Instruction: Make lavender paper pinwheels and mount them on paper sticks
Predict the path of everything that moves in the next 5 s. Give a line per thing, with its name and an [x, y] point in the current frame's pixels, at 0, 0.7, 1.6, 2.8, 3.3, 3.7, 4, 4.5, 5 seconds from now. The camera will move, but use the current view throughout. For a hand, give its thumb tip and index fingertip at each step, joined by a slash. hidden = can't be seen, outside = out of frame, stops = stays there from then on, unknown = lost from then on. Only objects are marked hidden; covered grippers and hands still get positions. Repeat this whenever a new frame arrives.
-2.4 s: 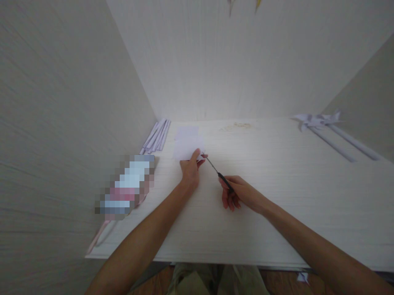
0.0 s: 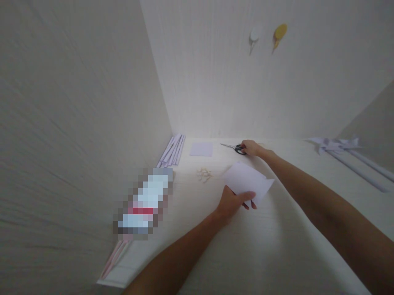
lavender paper square with diagonal cuts: [247, 183] [234, 174] [237, 173] stops
left hand: [256, 193]/[254, 192] [245, 183]/[242, 182] [247, 184]/[243, 185] [248, 186]/[245, 187] [246, 184]/[244, 187] [245, 183]/[241, 184] [246, 184]/[243, 188] [248, 184]/[245, 193] [249, 186]/[246, 189]
right hand: [242, 151]/[241, 150] [270, 155]/[275, 164] [257, 184]/[258, 197] [251, 189]/[253, 197] [247, 196]/[250, 199] [247, 197]/[250, 197] [247, 196]/[250, 197] [249, 191]/[248, 198] [247, 195]/[250, 201]

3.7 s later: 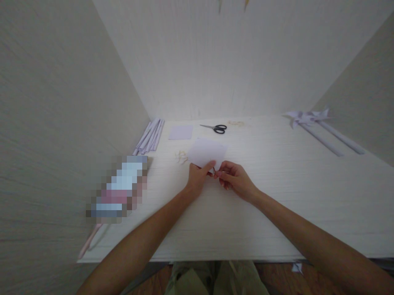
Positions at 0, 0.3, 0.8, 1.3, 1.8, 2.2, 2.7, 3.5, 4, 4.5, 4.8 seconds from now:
lavender paper square with diagonal cuts: [207, 153] [207, 153] [208, 151] [210, 154] [211, 156] [215, 152] [218, 161] [214, 157] [211, 152] stops
left hand: [216, 161]/[214, 162] [216, 162]/[215, 166] [218, 162]/[215, 171] [219, 164]/[217, 166] [201, 153]/[201, 154] [209, 157]/[209, 158] [220, 168]/[220, 161] [219, 164]/[217, 157] [218, 162]/[216, 163] stops
right hand: [217, 174]/[219, 173] [216, 173]/[220, 173] [218, 168]/[218, 175] [216, 172]/[220, 177] [216, 170]/[221, 177] [230, 157]/[235, 165] [237, 159]/[244, 165] [226, 161]/[227, 164] [222, 164]/[220, 176] [218, 167]/[220, 177] [215, 174]/[216, 177]

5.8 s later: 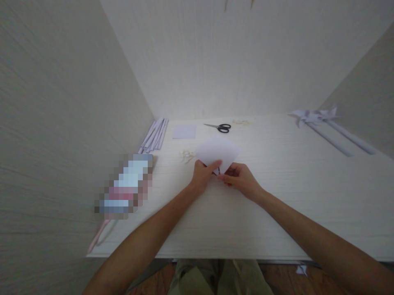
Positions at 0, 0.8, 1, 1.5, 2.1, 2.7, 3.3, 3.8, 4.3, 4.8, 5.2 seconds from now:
left hand: [221, 161]/[220, 161] [223, 162]/[222, 166] [222, 161]/[220, 162] [214, 155]/[213, 161] [221, 164]/[222, 157] [220, 161]/[218, 158] [219, 158]/[215, 154] [218, 158]/[215, 153] [220, 160]/[216, 154] [223, 161]/[220, 157] [221, 160]/[218, 157]
right hand: [218, 177]/[221, 176] [219, 174]/[223, 178] [217, 174]/[218, 172] [218, 172]/[219, 178] [236, 158]/[242, 163] [223, 164]/[225, 173] [218, 175]/[219, 175] stops

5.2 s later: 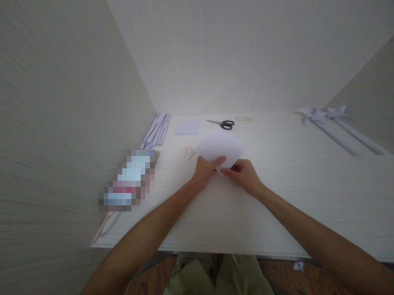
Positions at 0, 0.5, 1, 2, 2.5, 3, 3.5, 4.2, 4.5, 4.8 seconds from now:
left hand: [224, 157]/[220, 154] [213, 149]/[212, 150] [218, 153]/[218, 154] [225, 157]/[223, 153] [224, 157]/[222, 154] [223, 156]/[221, 148] [224, 156]/[220, 149] [225, 158]/[223, 155] stops
right hand: [221, 171]/[222, 171] [225, 163]/[231, 166] [234, 155]/[236, 159] [228, 159]/[228, 168] [225, 165]/[225, 169] [224, 169]/[224, 169] [224, 170]/[224, 169] [224, 164]/[228, 171] [223, 164]/[227, 171] [221, 167]/[225, 172]

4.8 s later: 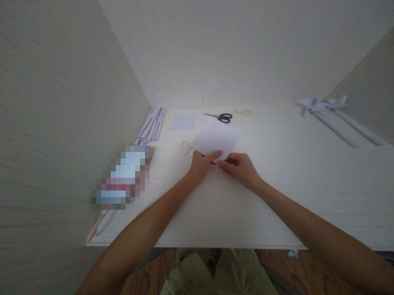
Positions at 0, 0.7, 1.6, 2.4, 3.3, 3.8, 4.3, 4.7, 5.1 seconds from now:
lavender paper square with diagonal cuts: [215, 141] [213, 141] [218, 145] [221, 145] [223, 155] [224, 157] stops
left hand: [222, 151]/[218, 148] [212, 144]/[209, 141] [216, 147]/[215, 144] [222, 151]/[221, 147] [223, 158]/[223, 157] stops
right hand: [218, 162]/[222, 167] [223, 159]/[230, 158] [221, 163]/[220, 160] [227, 153]/[228, 154] [227, 157]/[232, 158] stops

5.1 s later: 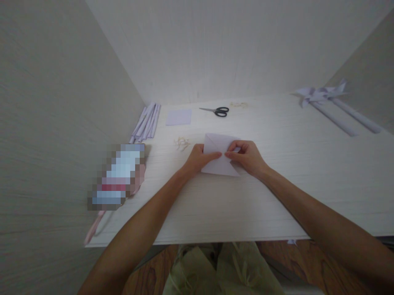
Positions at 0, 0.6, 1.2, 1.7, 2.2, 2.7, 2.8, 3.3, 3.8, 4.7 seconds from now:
lavender paper square with diagonal cuts: [222, 153] [221, 154] [221, 150] [223, 163] [220, 154] [217, 149] [217, 149] [218, 150] stops
left hand: [223, 154]/[220, 153] [221, 154]/[219, 153] [220, 149]/[218, 147] [222, 164]/[219, 162] [218, 152]/[217, 151] [215, 147]/[214, 147] [216, 148]/[214, 147] [218, 149]/[215, 150] [218, 150]/[216, 152] [219, 152]/[217, 153]
right hand: [225, 154]/[230, 154] [224, 153]/[230, 154] [226, 148]/[234, 133] [227, 162]/[225, 140] [233, 143]/[233, 130] [228, 156]/[228, 151] [228, 154]/[228, 151] [225, 147]/[226, 151] [223, 149]/[224, 153] [221, 150]/[225, 154]

